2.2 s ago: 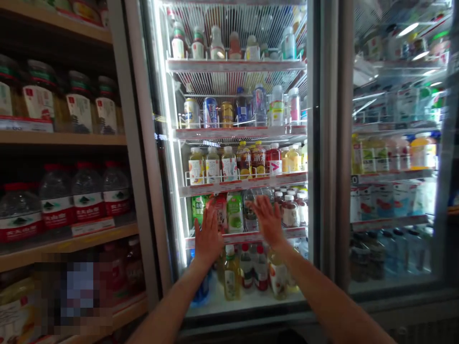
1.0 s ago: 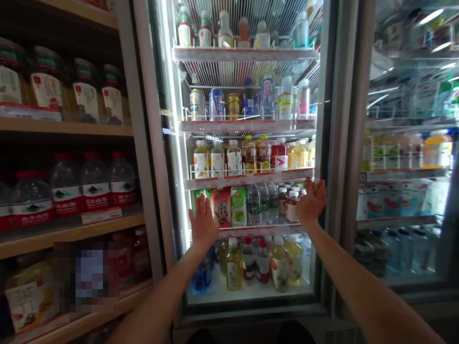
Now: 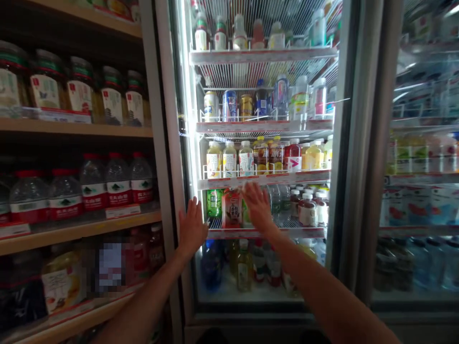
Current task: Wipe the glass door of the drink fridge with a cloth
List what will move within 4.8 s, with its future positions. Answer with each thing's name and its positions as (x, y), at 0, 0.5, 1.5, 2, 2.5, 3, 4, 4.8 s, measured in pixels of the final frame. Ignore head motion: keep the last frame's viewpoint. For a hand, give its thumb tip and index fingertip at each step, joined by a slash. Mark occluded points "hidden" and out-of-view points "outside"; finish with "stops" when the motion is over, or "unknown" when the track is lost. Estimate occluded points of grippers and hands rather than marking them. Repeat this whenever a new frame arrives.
small white cloth: (251, 191) (209, 215) (264, 217) (286, 220) (266, 218) (246, 223) (198, 230) (263, 179)
left hand: (203, 221)/(201, 202) (186, 223)/(186, 202) (236, 234)/(243, 216) (238, 237)/(243, 217) (231, 239)/(236, 219) (221, 238)/(225, 217) (183, 235)/(182, 214) (216, 201)/(220, 182)
right hand: (248, 202)/(238, 189) (217, 225)/(204, 216) (269, 232)/(258, 218) (292, 234)/(281, 218) (273, 234)/(263, 218) (252, 237)/(242, 223) (202, 239)/(191, 231) (268, 190)/(258, 177)

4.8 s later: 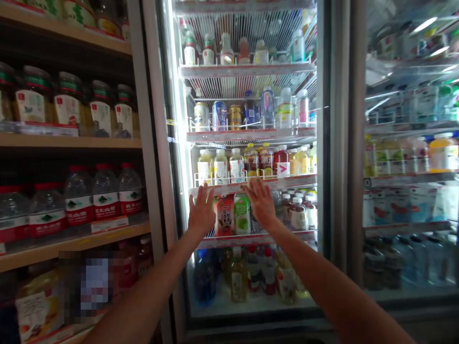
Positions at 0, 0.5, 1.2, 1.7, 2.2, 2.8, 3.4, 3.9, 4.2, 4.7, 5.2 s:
small white cloth: (253, 186) (293, 179) (245, 191) (229, 175) (198, 168) (272, 150) (267, 142) (258, 136) (188, 179) (216, 207) (218, 227)
left hand: (207, 210)/(211, 190) (221, 205)/(222, 187) (209, 206)/(210, 186) (194, 205)/(197, 186) (174, 207)/(176, 186) (192, 191)/(195, 172) (202, 184)/(204, 165) (190, 188)/(192, 169) (178, 192)/(177, 172) (190, 211)/(195, 193) (186, 241)/(199, 221)
right hand: (258, 197)/(248, 185) (291, 192)/(285, 176) (251, 200)/(238, 189) (236, 187)/(223, 176) (204, 179)/(191, 169) (266, 162)/(260, 149) (265, 157)/(259, 141) (251, 147)/(249, 131) (195, 182)/(183, 178) (219, 212)/(206, 205) (220, 233)/(207, 225)

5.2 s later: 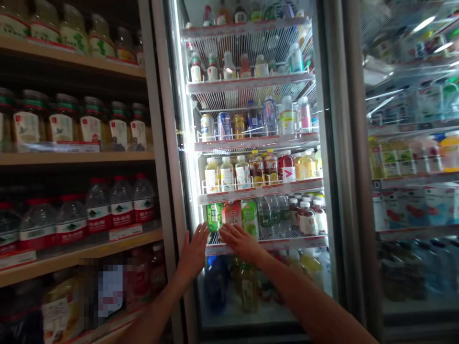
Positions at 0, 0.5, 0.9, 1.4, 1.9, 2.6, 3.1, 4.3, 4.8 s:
small white cloth: (227, 231) (213, 236) (235, 227) (204, 208) (216, 212) (270, 200) (290, 183) (258, 118) (203, 120)
left hand: (197, 245)/(209, 226) (205, 252)/(208, 228) (243, 245)/(236, 229) (216, 222)/(216, 209) (224, 227)/(231, 218) (266, 212)/(279, 208) (290, 198)/(303, 194) (268, 129)/(271, 117) (215, 125)/(214, 113)
right hand: (229, 237)/(217, 229) (214, 247)/(203, 238) (244, 236)/(236, 223) (275, 202)/(270, 187) (294, 188)/(295, 172) (301, 189)/(301, 174) (328, 188)/(330, 171) (317, 155)/(322, 138) (290, 143)/(291, 129)

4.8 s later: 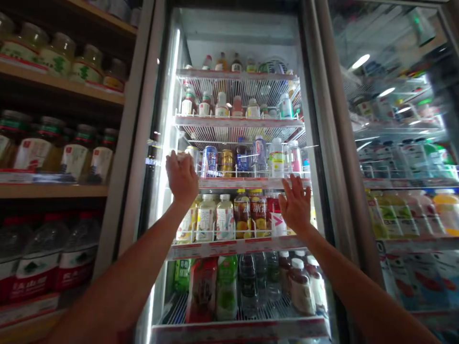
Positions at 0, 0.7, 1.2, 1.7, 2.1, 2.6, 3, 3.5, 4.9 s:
small white cloth: (180, 160) (226, 180) (241, 180) (292, 193) (290, 196) (249, 189) (199, 178) (212, 187) (283, 194)
left hand: (194, 166)/(195, 153) (225, 191)/(234, 182) (239, 192)/(250, 182) (288, 200)/(299, 197) (287, 205)/(298, 202) (243, 198)/(256, 190) (203, 190)/(210, 178) (211, 199)/(220, 186) (281, 206)/(291, 189)
right hand: (280, 194)/(281, 179) (260, 191)/(260, 176) (279, 194)/(283, 176) (318, 197)/(321, 178) (307, 199)/(311, 180) (263, 191)/(264, 173) (257, 195)/(256, 179) (257, 195)/(258, 177) (301, 215)/(299, 195)

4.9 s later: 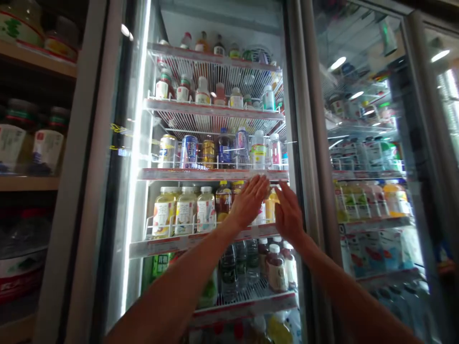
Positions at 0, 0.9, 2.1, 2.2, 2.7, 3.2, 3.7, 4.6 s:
small white cloth: (263, 184) (262, 180) (220, 169) (191, 183) (133, 215) (120, 253) (169, 232) (280, 196)
left hand: (260, 197)/(270, 180) (207, 204)/(198, 181) (154, 224)/(139, 202) (153, 225)/(139, 203) (114, 246)/(97, 223) (103, 258)/(86, 232) (142, 246)/(128, 222) (188, 233)/(176, 213)
right hand: (278, 204)/(276, 185) (258, 191)/(254, 174) (215, 186)/(212, 166) (190, 200)/(176, 182) (138, 228)/(119, 215) (125, 272)/(100, 265) (175, 251)/(158, 239) (266, 203)/(273, 186)

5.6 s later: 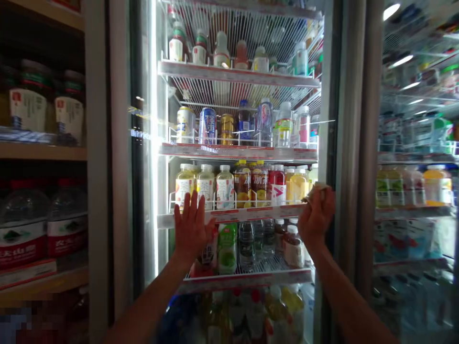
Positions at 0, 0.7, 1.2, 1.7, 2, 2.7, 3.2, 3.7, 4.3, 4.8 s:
small white cloth: (318, 192) (262, 201) (244, 191) (239, 179) (257, 158) (142, 194) (224, 191) (253, 198) (278, 207) (299, 210)
left hand: (213, 218)/(204, 198) (214, 218)/(204, 198) (214, 219)/(204, 198) (213, 220)/(204, 199) (182, 222)/(166, 202) (137, 247)/(117, 227) (159, 246)/(141, 227) (211, 238)/(200, 219) (219, 237)/(212, 219) (219, 237)/(212, 219)
right hand: (304, 205)/(312, 187) (261, 221)/(257, 205) (243, 210)/(236, 194) (240, 199)/(232, 182) (245, 174)/(245, 153) (143, 218)/(128, 204) (216, 211)/(211, 193) (250, 219)/(249, 201) (273, 227)/(272, 211) (293, 230)/(296, 215)

